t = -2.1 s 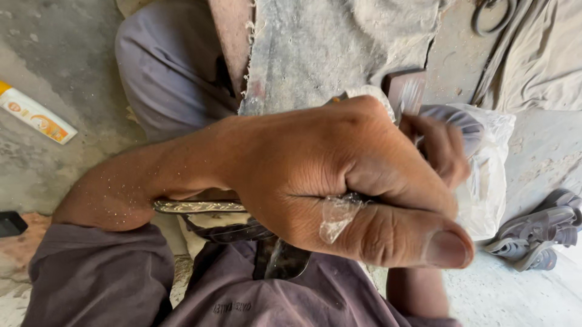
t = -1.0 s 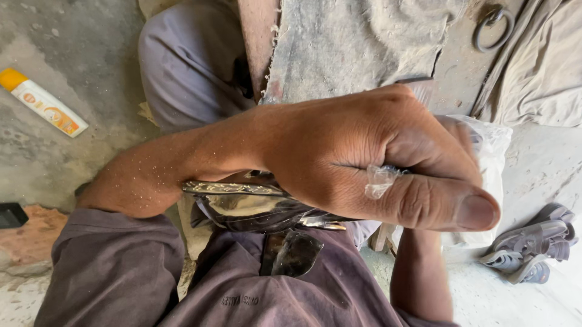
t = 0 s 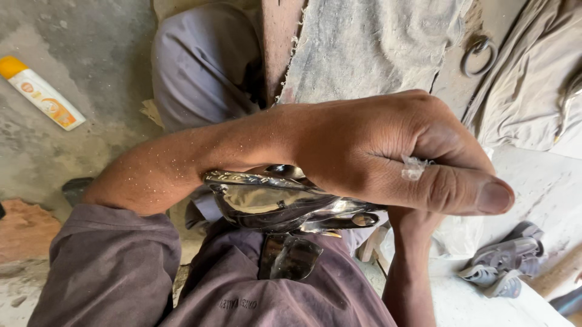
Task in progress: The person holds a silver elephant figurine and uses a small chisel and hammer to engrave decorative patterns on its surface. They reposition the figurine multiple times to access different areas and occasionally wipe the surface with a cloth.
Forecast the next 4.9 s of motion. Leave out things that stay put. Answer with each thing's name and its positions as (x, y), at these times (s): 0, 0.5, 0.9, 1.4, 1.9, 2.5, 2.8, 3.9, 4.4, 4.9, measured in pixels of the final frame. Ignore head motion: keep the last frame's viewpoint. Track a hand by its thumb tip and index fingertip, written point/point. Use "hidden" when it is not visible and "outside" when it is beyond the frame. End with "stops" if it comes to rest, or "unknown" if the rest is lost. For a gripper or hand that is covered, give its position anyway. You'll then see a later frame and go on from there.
silver elephant figurine: (284, 200) (284, 200) (284, 200) (284, 200) (284, 200) (336, 175) (328, 183) (336, 195) stops
small wooden-handled chisel: hidden hidden (434, 171) (419, 175) (407, 178) hidden hidden (261, 226) (238, 163) (286, 165)
flat wooden mallet: hidden hidden hidden hidden hidden (371, 244) (371, 244) (371, 244) (400, 240) (430, 236)
left hand: (469, 197)/(384, 197) (434, 193)/(380, 202) (436, 260)/(443, 196) (392, 214)/(406, 193) (223, 148)/(207, 107) (312, 93)/(326, 82) (311, 101)/(321, 90) (269, 240)/(257, 218) (249, 178)/(233, 144) (305, 183)/(292, 156)
right hand: (399, 140)/(415, 133) (411, 131)/(434, 123) (411, 177)/(426, 163) (362, 202)/(362, 180) (397, 182)/(394, 173) (405, 182)/(387, 195) (390, 190)/(375, 205) (426, 201)/(414, 202) (362, 184)/(369, 180) (424, 234)/(443, 223)

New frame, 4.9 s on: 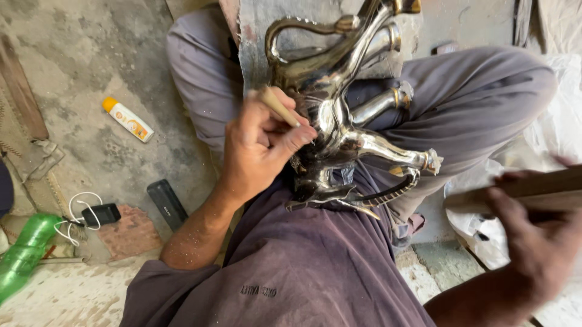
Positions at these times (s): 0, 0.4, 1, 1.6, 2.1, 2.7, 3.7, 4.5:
small wooden-handled chisel: (286, 114) (299, 133) (333, 138) (364, 143) (366, 137) (365, 141) (326, 121) (230, 94)
flat wooden mallet: (518, 193) (482, 76) (395, 124) (427, 173) (454, 167) (426, 172) (409, 139) hidden
left hand: (310, 129)/(290, 104) (323, 135)/(299, 114) (320, 136)/(315, 109) (340, 140)/(371, 130) (342, 149)/(375, 128) (345, 134)/(363, 131) (322, 143)/(328, 117) (254, 105)/(237, 88)
right hand: (500, 185)/(526, 167) (472, 146)/(509, 112) (467, 157)/(488, 126) (399, 201)/(428, 194) (407, 198)/(440, 193) (401, 196)/(434, 191) (419, 190)/(456, 171) (398, 152)/(405, 143)

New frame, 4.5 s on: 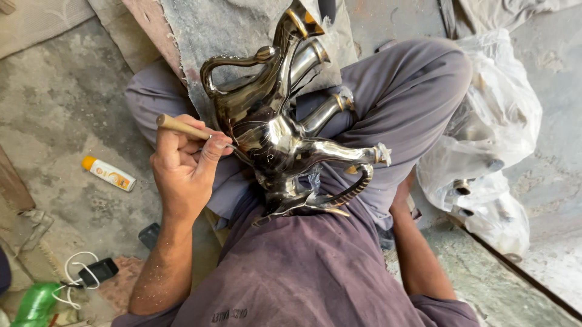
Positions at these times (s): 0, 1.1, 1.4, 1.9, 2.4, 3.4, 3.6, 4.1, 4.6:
small wooden-handled chisel: (195, 133) (229, 177) (242, 204) (240, 189) (237, 156) (279, 138) (288, 134) (340, 145) (328, 134)
flat wooden mallet: hidden hidden hidden hidden hidden (284, 117) (350, 92) (416, 143) (483, 133)
left hand: (220, 137)/(201, 125) (244, 184)/(233, 182) (256, 201)/(252, 198) (257, 188)/(248, 184) (265, 159)/(245, 151) (286, 152)/(269, 146) (303, 148)/(287, 133) (306, 142)/(331, 129) (314, 149)/(326, 123)
right hand: (376, 152)/(381, 141) (331, 83)/(331, 70) (341, 79)/(340, 65) (416, 76)/(417, 61) (544, 104)/(556, 79) (380, 99)/(322, 66) (431, 96)/(395, 49) (426, 170)/(444, 146) (439, 164)/(472, 137)

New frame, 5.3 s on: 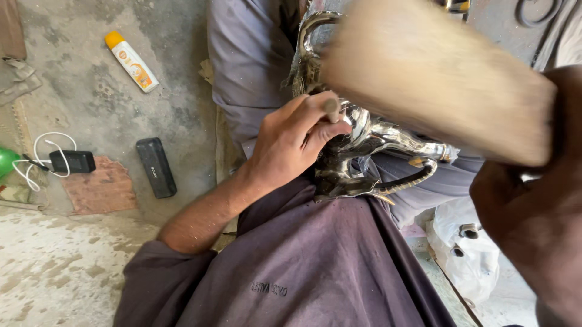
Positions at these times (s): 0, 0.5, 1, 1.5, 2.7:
small wooden-handled chisel: (333, 112) (355, 91) (308, 122) hidden (384, 97)
flat wooden mallet: (446, 86) (526, 130) (457, 104) (361, 115) (488, 169)
left hand: (346, 133)/(337, 106) (359, 120)/(352, 83) (335, 123)/(312, 106) (322, 134)/(312, 117) (369, 128)/(395, 93)
right hand: (505, 147)/(503, 106) (504, 177)/(536, 152) (506, 140)/(529, 110) (451, 111)/(442, 45) (457, 201)/(489, 183)

